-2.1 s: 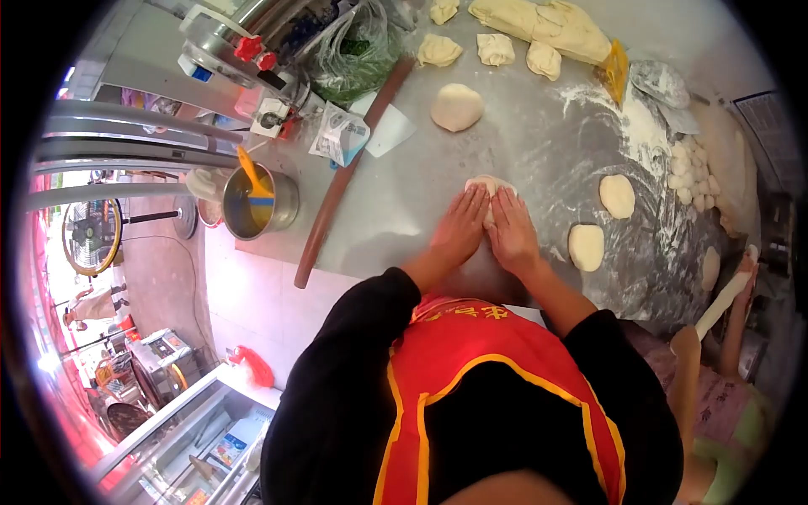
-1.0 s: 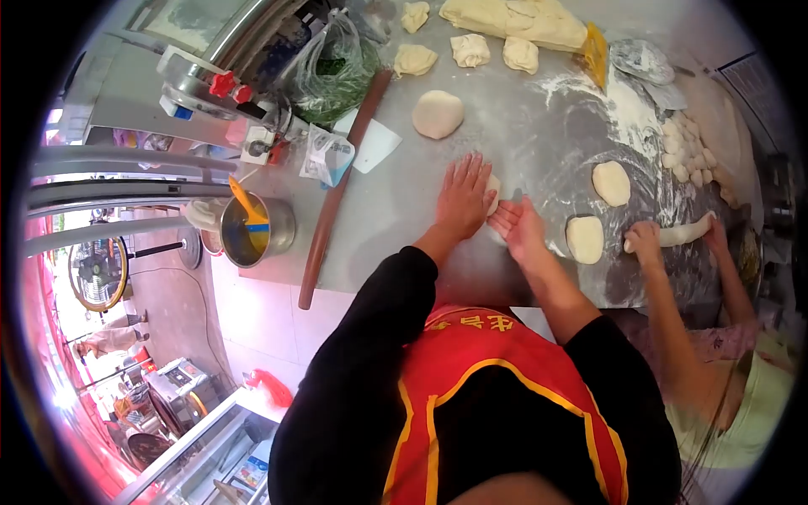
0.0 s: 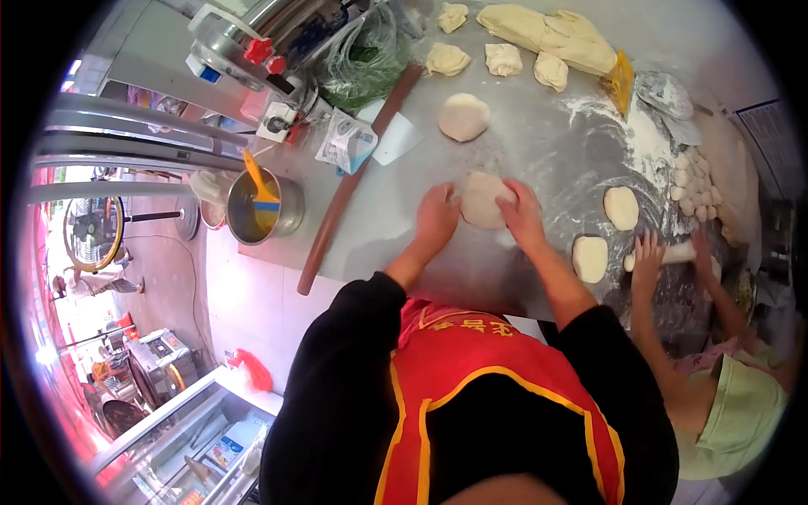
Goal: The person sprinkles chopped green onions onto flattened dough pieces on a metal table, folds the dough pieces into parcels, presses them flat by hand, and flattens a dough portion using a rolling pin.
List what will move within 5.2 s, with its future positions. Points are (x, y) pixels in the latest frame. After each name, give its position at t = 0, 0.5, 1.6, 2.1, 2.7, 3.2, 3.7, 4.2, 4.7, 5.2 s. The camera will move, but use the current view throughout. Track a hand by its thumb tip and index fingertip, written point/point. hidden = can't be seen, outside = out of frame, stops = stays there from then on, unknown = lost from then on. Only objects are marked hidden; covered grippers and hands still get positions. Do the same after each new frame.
round flattened dough piece: (484, 199) (487, 218) (561, 120) stops
small oval dough piece: (620, 207) (620, 207) (622, 200) (590, 105) stops
flat pale dough portion: (590, 259) (590, 259) (590, 259) (590, 259) (532, 194) (517, 182) (480, 177) (506, 209) (500, 216) (559, 197)
thick round dough piece: (463, 117) (463, 117) (469, 88) stops
left hand: (463, 204)/(454, 184) (488, 210)/(480, 201) (502, 130)/(498, 99) (540, 215)/(544, 195) (534, 197)/(530, 172) (527, 201)/(531, 171) (478, 175)/(467, 157) (505, 194)/(499, 187) (483, 203)/(481, 197) (550, 196)/(553, 171)
right hand: (502, 199)/(509, 185) (492, 204)/(499, 190) (611, 203)/(638, 197) (617, 161)/(630, 153) (572, 219)/(581, 204) (588, 173)/(600, 157) (545, 216)/(554, 194) (512, 202)/(528, 190) (511, 213)/(529, 196) (565, 198)/(581, 182)

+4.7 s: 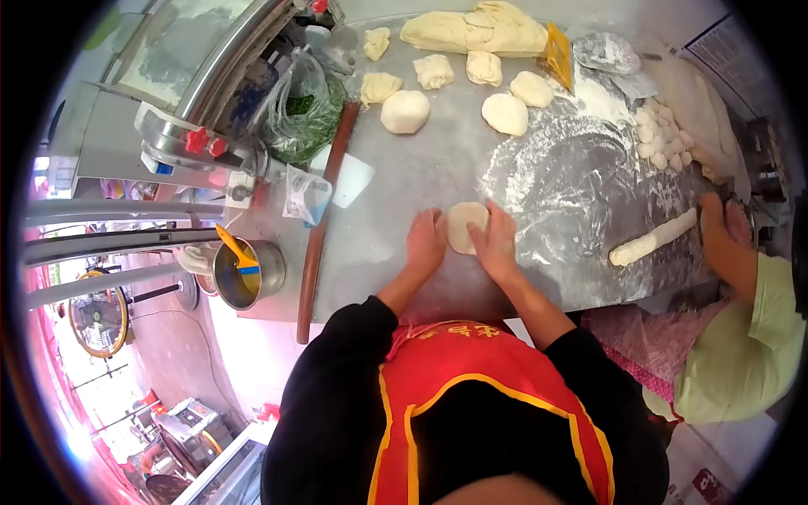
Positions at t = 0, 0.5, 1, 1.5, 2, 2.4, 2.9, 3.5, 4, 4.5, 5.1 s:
flat pale dough portion: (467, 227) (520, 192) (517, 181) (465, 231) (511, 241) (477, 207) (467, 229) (467, 229) (467, 229) (467, 229) (434, 244)
long wooden rolling pin: (319, 221) (319, 221) (319, 221) (319, 221) (319, 221) (333, 208) (441, 278) (461, 213) (458, 266) (460, 231) (460, 278)
left hand: (446, 220)/(443, 214) (509, 194)/(506, 169) (513, 195)/(516, 164) (465, 247)/(459, 217) (337, 273)/(310, 249) (319, 284)/(309, 278) (390, 315)/(383, 305) (415, 182)/(398, 155) (409, 272)/(387, 239) (411, 223)/(391, 192) (407, 299)/(407, 293)
right hand: (475, 222)/(488, 201) (525, 193)/(538, 171) (510, 185)/(524, 162) (457, 237)/(462, 204) (505, 240)/(519, 214) (469, 209)/(488, 185) (535, 249)/(533, 224) (555, 200)/(568, 179) (542, 282)/(555, 257) (543, 227)/(554, 202) (418, 230)/(417, 220)

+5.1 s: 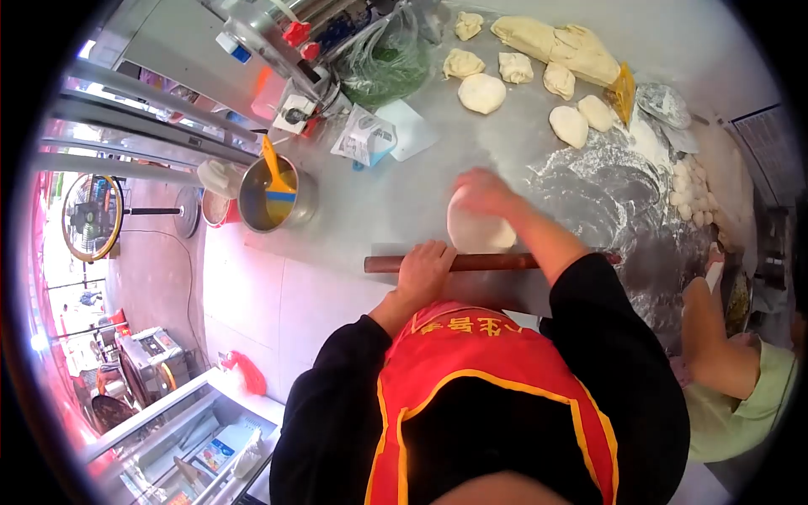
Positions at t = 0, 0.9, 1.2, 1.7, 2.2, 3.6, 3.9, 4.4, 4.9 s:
flat pale dough portion: (481, 220) (533, 201) (533, 201) (533, 201) (533, 201) (534, 220) (535, 211) stops
long wooden rolling pin: (492, 261) (528, 181) (507, 234) (522, 184) (520, 197) (504, 258) (513, 228) (519, 206) (494, 233)
left hand: (444, 263)/(447, 258) (510, 125)/(502, 93) (468, 221)/(460, 185) (502, 146)/(493, 112) (475, 183)/(479, 174) (462, 246)/(465, 238) (482, 206)/(480, 176) (493, 184)/(482, 150) (481, 227)/(467, 195)
right hand: (469, 202)/(470, 193) (597, 174)/(612, 158) (560, 270)/(581, 248) (589, 194)/(603, 177) (568, 198)/(577, 190) (549, 246)/(557, 223) (577, 272)/(595, 256) (588, 244)/(602, 226) (566, 271)/(574, 254)

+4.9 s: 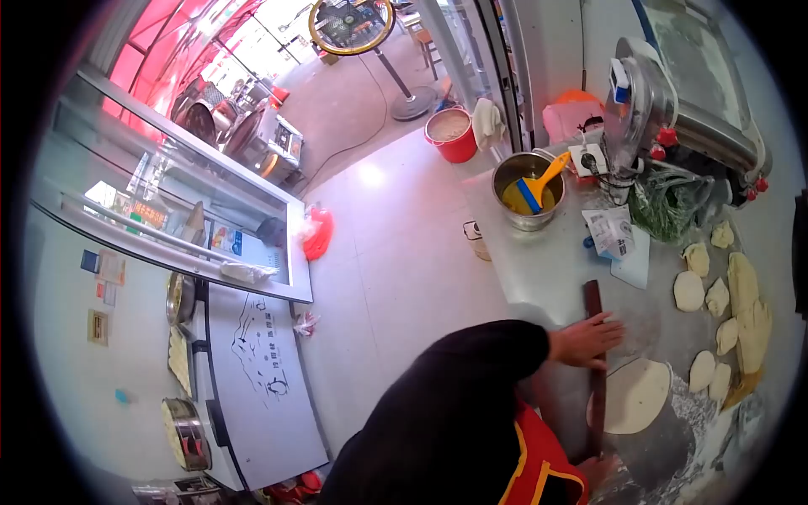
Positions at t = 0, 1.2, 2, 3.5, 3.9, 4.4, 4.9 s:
long wooden rolling pin: (597, 379) (544, 373) (557, 371) (617, 355) (601, 359) (611, 334) hidden
left hand: (603, 368)/(620, 340) (532, 366)/(540, 355) (538, 361)/(545, 350) (614, 345)/(629, 318) (595, 359)/(612, 330) (666, 401)/(692, 376) (453, 149)/(482, 147)
right hand: (598, 451)/(614, 448) (655, 360)/(660, 354) (626, 398)/(629, 400) (669, 359)/(681, 352) (650, 345)/(663, 335) (593, 314)/(606, 297) (459, 253)/(463, 232)

